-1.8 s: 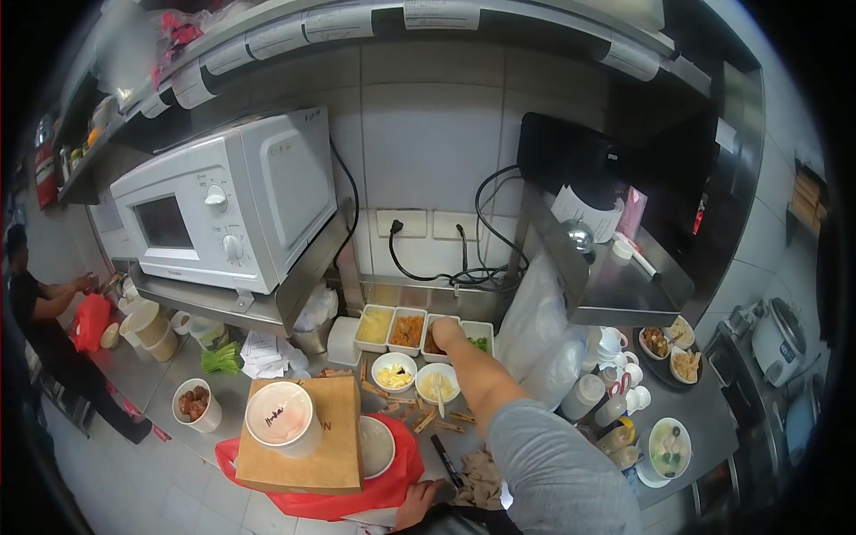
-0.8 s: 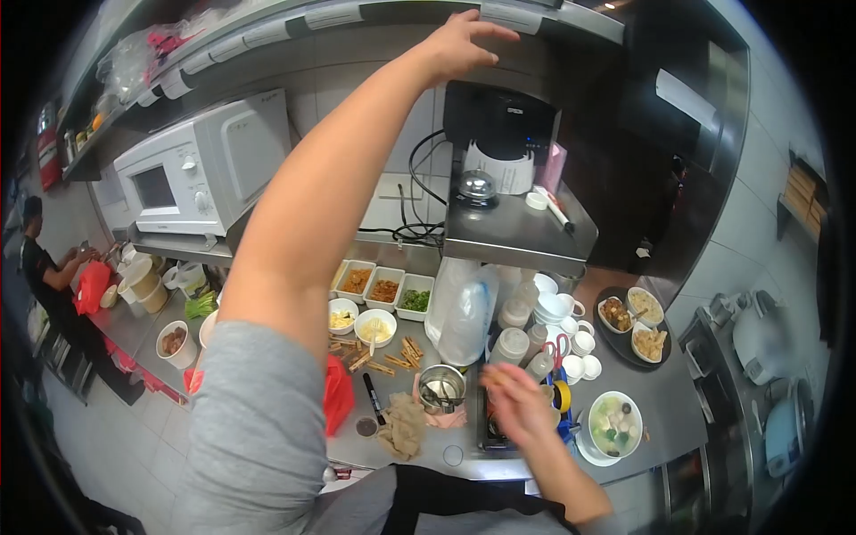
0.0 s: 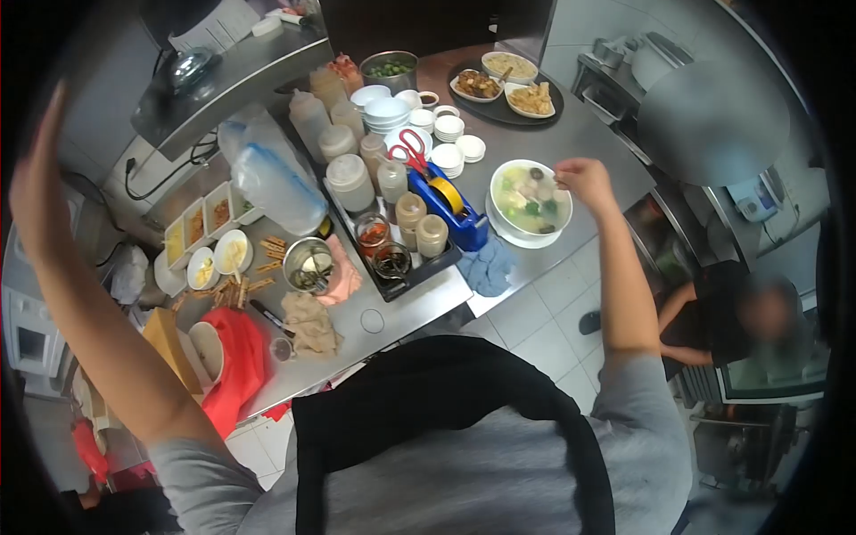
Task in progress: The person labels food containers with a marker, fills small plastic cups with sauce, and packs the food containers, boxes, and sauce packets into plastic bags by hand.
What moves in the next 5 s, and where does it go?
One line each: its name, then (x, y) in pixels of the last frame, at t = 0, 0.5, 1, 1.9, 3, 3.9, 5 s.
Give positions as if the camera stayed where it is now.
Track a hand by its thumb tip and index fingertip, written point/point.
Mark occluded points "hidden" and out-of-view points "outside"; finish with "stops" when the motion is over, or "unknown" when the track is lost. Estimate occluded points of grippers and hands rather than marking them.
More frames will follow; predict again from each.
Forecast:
white bowl of soup: (531, 198) (531, 198) (531, 198) (531, 198) (530, 196) (574, 138) (575, 134)
white underplate: (515, 238) (515, 238) (515, 238) (515, 238) hidden (575, 178) hidden
right hand: (558, 173)/(557, 171) (520, 185)/(512, 159) (235, 206)/(238, 202) (227, 265)/(220, 262) (574, 178)/(566, 178) (604, 132)/(594, 138) (533, 122)/(531, 102)

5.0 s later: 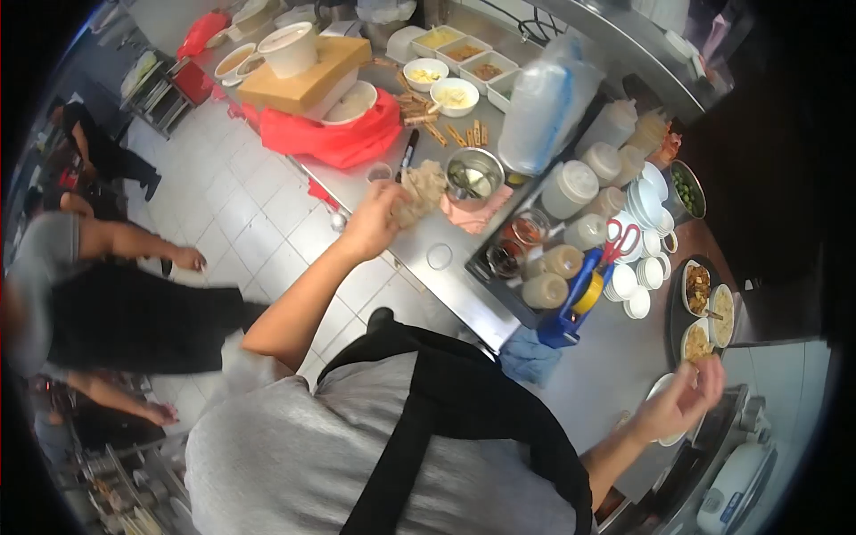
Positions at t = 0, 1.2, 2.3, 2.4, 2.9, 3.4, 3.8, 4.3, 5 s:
small clear zip bag: hidden hidden (562, 104) (557, 99) (562, 87) (423, 80) (339, 179) (302, 235) (323, 208)
small green calamansi: hidden hidden (706, 192) (711, 211) (676, 298) (610, 243) hidden hidden (351, 215)
left hand: (393, 222)/(406, 199) (348, 248)/(351, 226) (538, 79)/(533, 77) (529, 57)/(528, 55) (552, 50)/(534, 44) (341, 26)/(369, 16) (285, 216)/(258, 177) (299, 233)/(298, 214) (316, 201)/(311, 179)
right hand: (688, 367)/(707, 358) (681, 186)/(681, 181) (714, 188)/(710, 183) (720, 205)/(716, 198) (693, 286)/(689, 267) (527, 239)/(547, 182) (350, 190)/(360, 195) (319, 250)/(322, 257) (332, 217)/(341, 219)

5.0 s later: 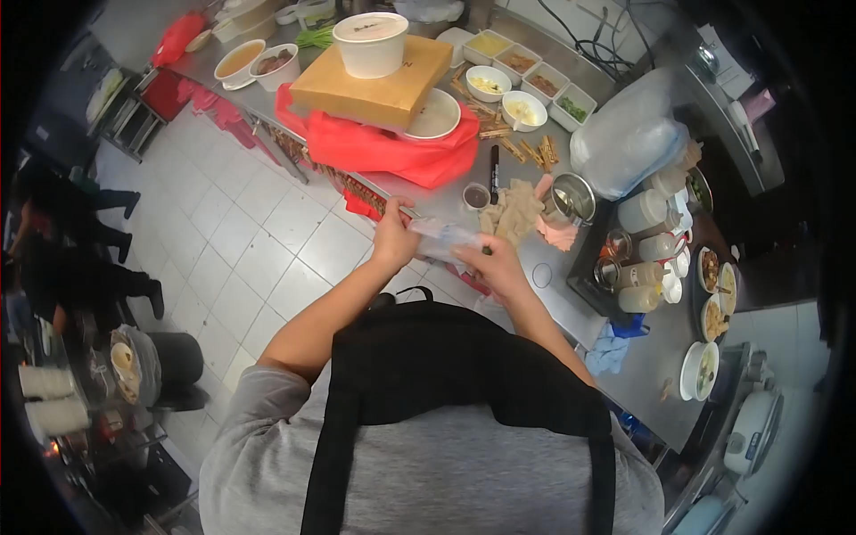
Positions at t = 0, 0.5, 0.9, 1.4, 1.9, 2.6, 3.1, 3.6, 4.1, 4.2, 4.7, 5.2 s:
small clear zip bag: (443, 239) (429, 203) (431, 192) (449, 204) (463, 204) (470, 188) (470, 188) (470, 188) (470, 188) (470, 185) (471, 176) (469, 168)
small green calamansi: (487, 249) hidden hidden hidden (488, 190) hidden hidden hidden hidden hidden hidden hidden
small lidded cup of dark sauce: (476, 198) (476, 198) (476, 198) (454, 222) (471, 206) hidden hidden hidden hidden hidden hidden hidden
red sauce packets: hidden hidden hidden hidden hidden hidden hidden hidden hidden (361, 98) (467, 192) (468, 181)
left hand: (421, 229)/(411, 204) (406, 199)/(414, 189) (410, 207)/(410, 173) (440, 231)/(446, 192) (462, 211)/(468, 190) (278, 28)/(278, 19) outside (379, 0)/outside (253, 12)/(254, 3) (336, 98)/(338, 84) (453, 184)/(468, 165) (455, 166)/(475, 151)
right hand: (463, 252)/(471, 252) (448, 228)/(442, 211) (482, 196)/(483, 188) (451, 223)/(450, 218) (477, 198)/(480, 185) (510, 117)/(507, 110) (471, 116)/(478, 110) (445, 122)/(455, 111) (421, 71)/(424, 47) (394, 126)/(396, 97) (475, 192)/(467, 180) (456, 184)/(460, 183)

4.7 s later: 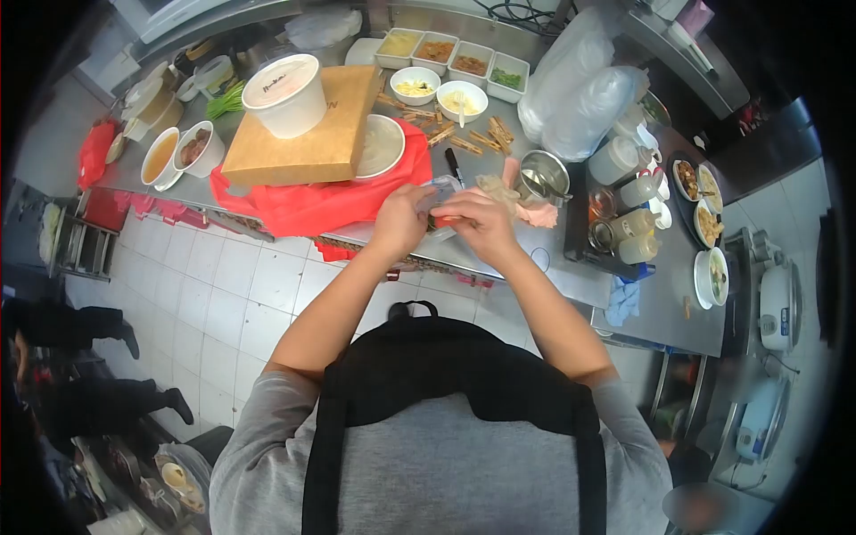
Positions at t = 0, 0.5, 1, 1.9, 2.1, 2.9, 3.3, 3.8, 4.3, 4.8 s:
red sauce packets: (443, 218) (439, 204) (436, 192) (436, 192) (436, 192) hidden hidden hidden hidden hidden
small clear plastic cup: hidden hidden hidden hidden hidden hidden (345, 30) (621, 151) (682, 276) (667, 282)
stack of clear plastic cups: hidden hidden hidden hidden hidden (316, 84) (346, 30) (618, 153) (675, 273) (565, 250)
left hand: (425, 213)/(432, 188) (420, 196)/(435, 172) (463, 195)/(473, 169) (465, 4)/outside (592, 49)/(574, 56) (208, 251)/(207, 251) (208, 221)/(205, 205) (626, 176)/(615, 118) (686, 300)/(691, 264) (583, 267)/(576, 233)
right hand: (453, 219)/(441, 212) (427, 208)/(429, 204) (721, 181)/(719, 173) (707, 157)/(705, 152) (702, 199)/(686, 181) (321, 88)/(309, 74) (351, 37)/(336, 16) (628, 182)/(647, 140) (692, 303)/(696, 264) (668, 286)/(671, 264)

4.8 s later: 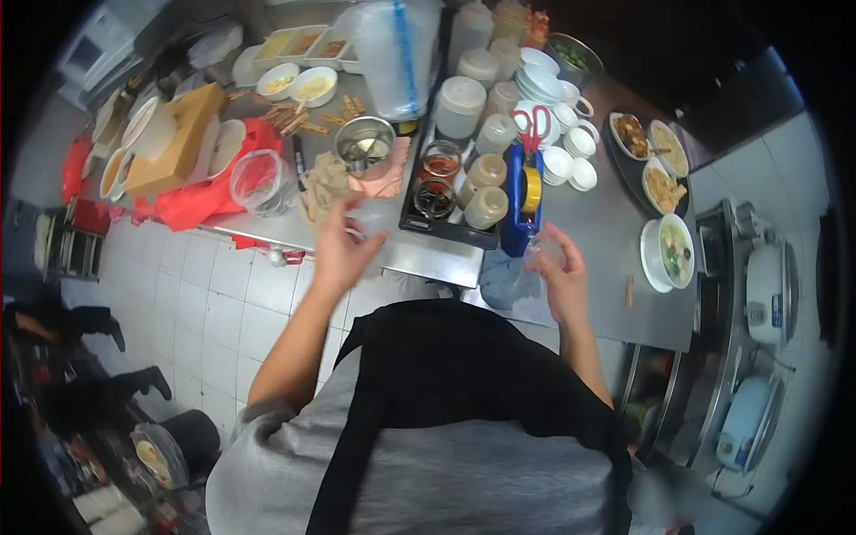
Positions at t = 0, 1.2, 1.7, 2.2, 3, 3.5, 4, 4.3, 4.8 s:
small clear plastic cup: (544, 250) (575, 248) (573, 251) hidden hidden (564, 248) stops
red sauce squeeze bottle: hidden hidden (546, 22) (646, 28) (595, 232) (609, 227) (603, 225) (604, 226) (618, 216)
left hand: (382, 235)/(363, 197) (566, 263)/(573, 255) (563, 268)/(568, 255) (562, 270)/(562, 261) (565, 257)/(566, 232) (563, 256)/(560, 221) stops
right hand: (537, 255)/(545, 225) (611, 184)/(608, 171) (524, 38)/(530, 24) (648, 11)/outside (599, 240)/(592, 203) (598, 233)/(607, 215) (592, 230)/(601, 216) (593, 229)/(601, 215) (624, 207)/(618, 204)

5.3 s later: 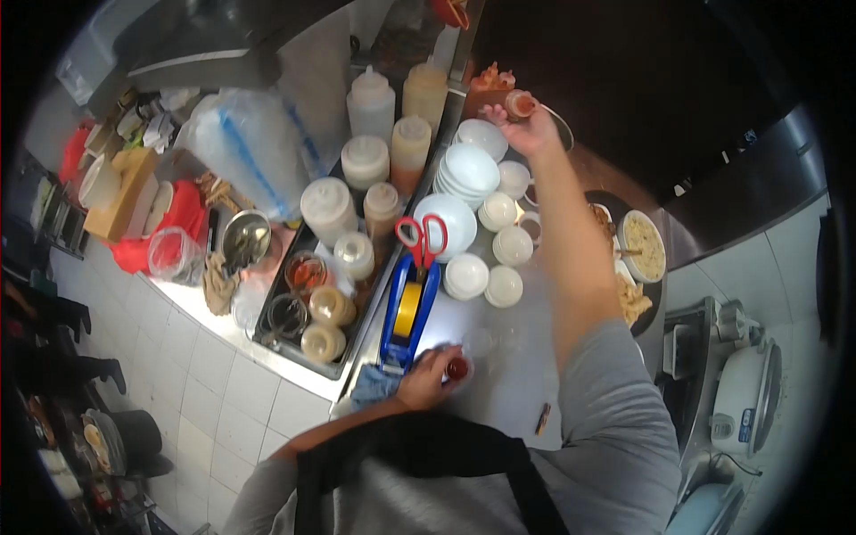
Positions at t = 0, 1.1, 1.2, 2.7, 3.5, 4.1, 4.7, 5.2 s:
small clear plastic cup: hidden hidden hidden hidden (512, 348) (513, 350) (518, 347) (486, 363)
orange-red sauce squeeze bottle: hidden (494, 103) (496, 103) (534, 343) (551, 342) (565, 338) (578, 334) (517, 107)
left hand: (458, 381)/(456, 348) (457, 383)/(457, 353) (461, 380)/(460, 348) (503, 352)/(528, 318) (511, 369)/(524, 324) (515, 365)/(525, 324) (519, 362)/(532, 314) (481, 383)/(498, 336)
right hand: (521, 92)/(504, 94) (494, 101)/(503, 94) (493, 100)/(506, 96) (544, 361)/(546, 322) (534, 351)/(559, 328) unknown

